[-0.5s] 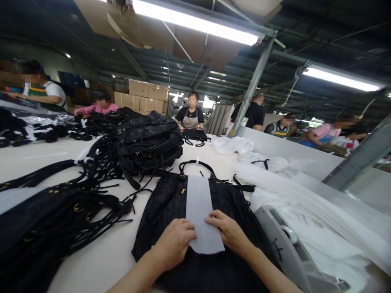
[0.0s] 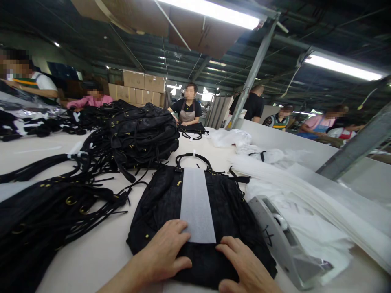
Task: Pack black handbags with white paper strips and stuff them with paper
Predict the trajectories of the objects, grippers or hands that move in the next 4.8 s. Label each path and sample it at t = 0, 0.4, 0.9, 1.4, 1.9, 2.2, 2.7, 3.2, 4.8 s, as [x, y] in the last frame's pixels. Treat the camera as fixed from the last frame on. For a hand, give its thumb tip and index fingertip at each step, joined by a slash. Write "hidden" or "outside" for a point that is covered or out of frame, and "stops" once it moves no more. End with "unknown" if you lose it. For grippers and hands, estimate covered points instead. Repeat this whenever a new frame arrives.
black handbag: [199, 220] [199, 219] [199, 221] [198, 214] [195, 205] [194, 204] [191, 202] [188, 198] [199, 192]
left hand: [189, 264]/[193, 241] [189, 277]/[194, 240] [184, 284]/[189, 256] [184, 232]/[188, 237] [189, 208]/[189, 213] [208, 240]/[206, 241] [201, 244]/[210, 226] [218, 241]/[215, 228] unknown
right hand: [223, 291]/[215, 253] outside/[217, 250] outside/[223, 260] [222, 253]/[232, 238] [208, 221]/[215, 221] [209, 214]/[217, 212] [219, 222]/[220, 208] [233, 220]/[229, 208] [181, 211]/[178, 202]

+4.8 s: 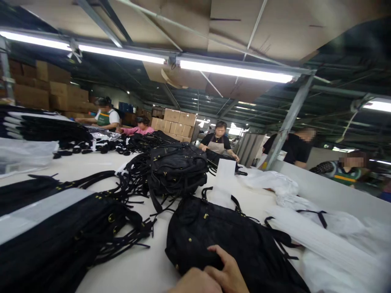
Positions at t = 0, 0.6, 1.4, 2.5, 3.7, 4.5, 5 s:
black handbag: [227, 244] [236, 251] [237, 255] [230, 262] [225, 259] [217, 250] [217, 248]
right hand: [208, 267]/[205, 252] [205, 258]/[212, 260] [211, 260]/[210, 266] outside outside outside outside

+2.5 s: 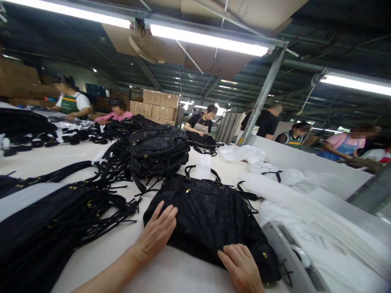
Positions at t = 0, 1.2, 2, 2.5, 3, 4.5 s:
black handbag: [205, 220] [202, 218] [196, 213] [196, 212] [193, 214] [197, 216]
left hand: [171, 225]/[177, 221] [189, 249]/[186, 253] [211, 248]/[218, 231] [212, 246]/[218, 231] [212, 245]/[219, 230] [203, 244]/[225, 242]
right hand: [225, 256]/[217, 253] [220, 266]/[204, 251] [244, 278]/[219, 247] [276, 267]/[258, 251] outside/[264, 267] [270, 278]/[276, 261]

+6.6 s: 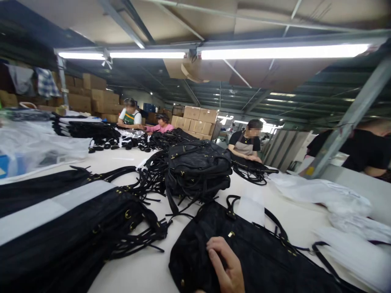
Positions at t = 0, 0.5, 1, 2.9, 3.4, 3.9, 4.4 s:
black handbag: [241, 256] [247, 258] [248, 259] [247, 234] stops
wide white paper strip: [252, 208] [252, 208] [252, 208] [252, 208] [247, 202] [274, 198] [248, 284]
right hand: [214, 249]/[210, 252] [196, 270]/[190, 257] [191, 268]/[194, 244] unknown

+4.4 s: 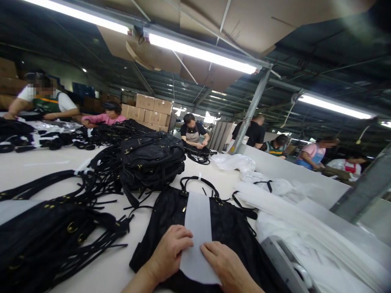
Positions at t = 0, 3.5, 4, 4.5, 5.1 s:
wide white paper strip: [198, 236] hidden [201, 247] [200, 243] [199, 238]

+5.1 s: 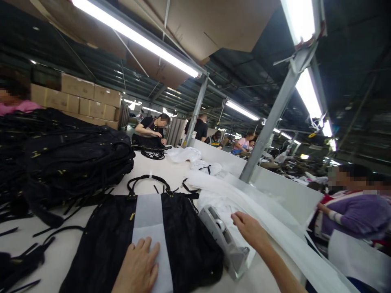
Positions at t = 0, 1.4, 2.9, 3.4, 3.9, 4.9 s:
left hand: [153, 264]/[160, 246] [155, 271]/[162, 247] [160, 264]/[163, 243] stops

